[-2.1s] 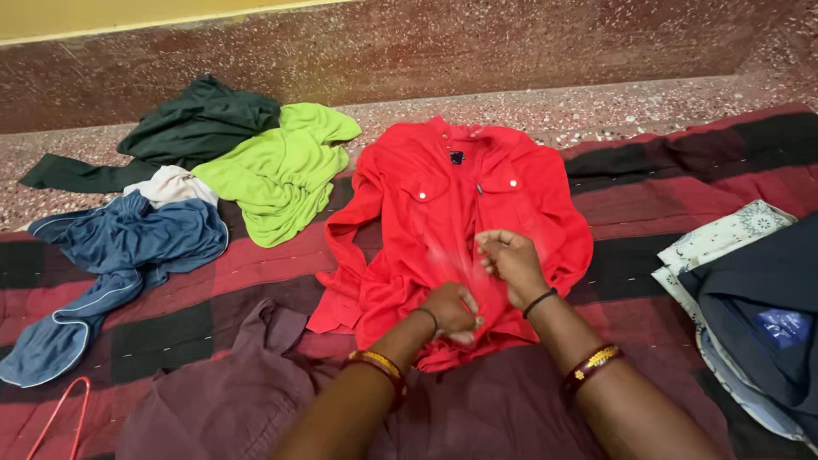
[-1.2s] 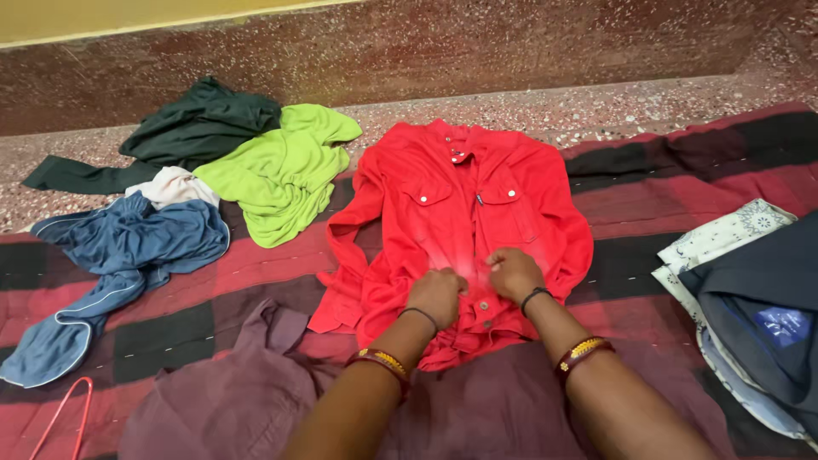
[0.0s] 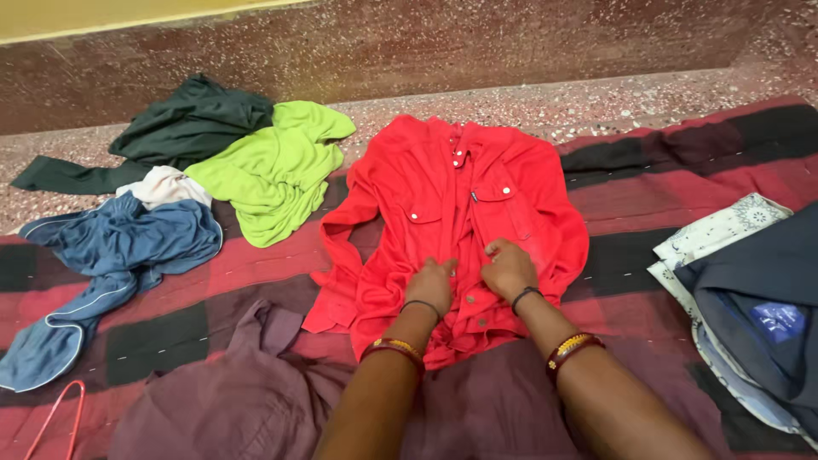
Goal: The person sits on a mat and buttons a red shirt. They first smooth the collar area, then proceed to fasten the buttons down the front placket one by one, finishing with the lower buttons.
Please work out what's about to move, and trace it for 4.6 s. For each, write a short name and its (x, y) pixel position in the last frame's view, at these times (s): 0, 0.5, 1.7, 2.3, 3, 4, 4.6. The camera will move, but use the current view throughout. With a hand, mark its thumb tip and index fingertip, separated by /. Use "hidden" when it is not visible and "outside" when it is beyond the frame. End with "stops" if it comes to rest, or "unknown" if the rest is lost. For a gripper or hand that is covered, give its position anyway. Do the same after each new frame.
left hand: (442, 288)/(450, 265) (448, 276)/(442, 276) (450, 250)/(448, 248) (456, 243)/(453, 244) (457, 244)/(455, 246) (460, 237)/(460, 235) (460, 237)/(461, 233)
right hand: (491, 266)/(492, 252) (496, 254)/(490, 252) (472, 236)/(476, 232) (464, 243)/(466, 237) stops

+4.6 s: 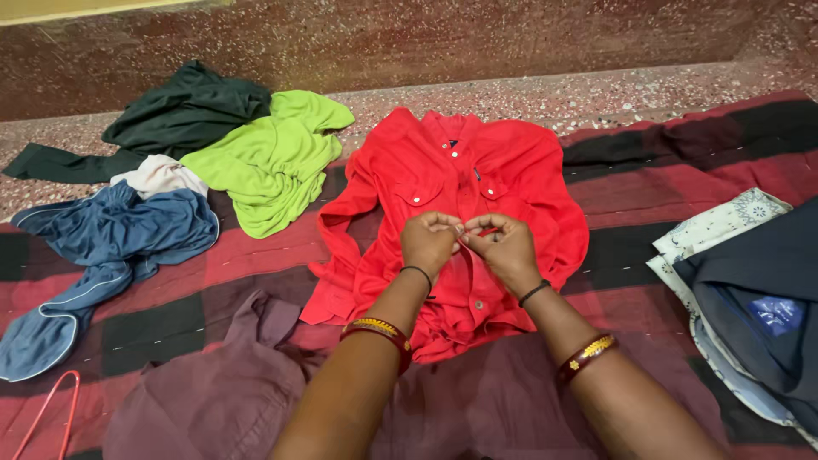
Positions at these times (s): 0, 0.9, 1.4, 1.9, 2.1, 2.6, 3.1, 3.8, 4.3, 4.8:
left hand: (459, 226)/(459, 222) (459, 229)/(451, 218) (459, 230)/(447, 213) (456, 234)/(446, 218) (457, 241)/(452, 230) (471, 313)/(466, 304) (444, 275)/(453, 258) (440, 271)/(433, 257) (442, 262)/(446, 254) (448, 256)/(450, 258)
right hand: (464, 236)/(466, 227) (469, 231)/(468, 228) (474, 229)/(471, 230) (478, 232)/(475, 231) (476, 236)/(472, 234) (478, 254)/(476, 238) (472, 256)/(475, 244) (487, 253)/(484, 243) (480, 240)/(484, 236) (474, 244)/(477, 242)

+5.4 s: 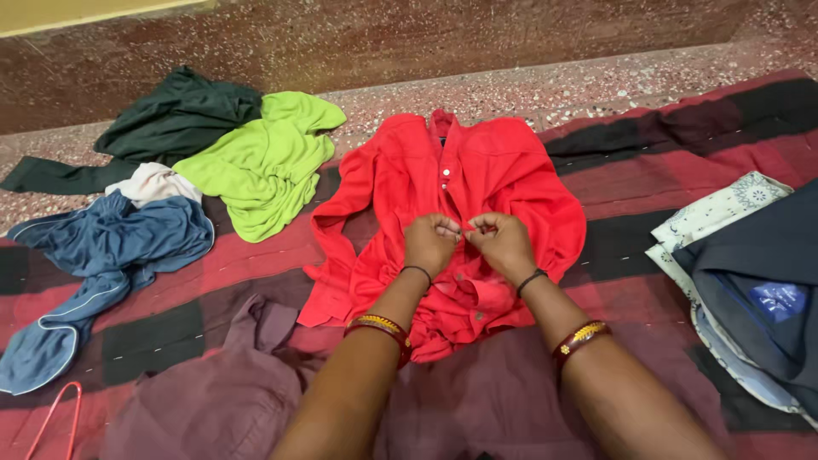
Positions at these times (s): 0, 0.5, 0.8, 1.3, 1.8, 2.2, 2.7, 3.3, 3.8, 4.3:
left hand: (455, 235)/(457, 231) (447, 229)/(453, 228) (458, 227)/(456, 228) (459, 228)/(456, 227) (463, 227)/(453, 219) (467, 241)/(459, 232) (481, 297)/(478, 287) (482, 286)/(477, 280) (448, 280)/(444, 272) (447, 276)/(448, 270)
right hand: (468, 233)/(470, 226) (472, 230)/(464, 226) (469, 232)/(466, 227) (470, 233)/(469, 229) (471, 228)/(468, 230) (475, 227)/(471, 227) (499, 235)/(486, 229) (495, 242)/(486, 237) (480, 257)/(482, 242) (487, 253)/(488, 244)

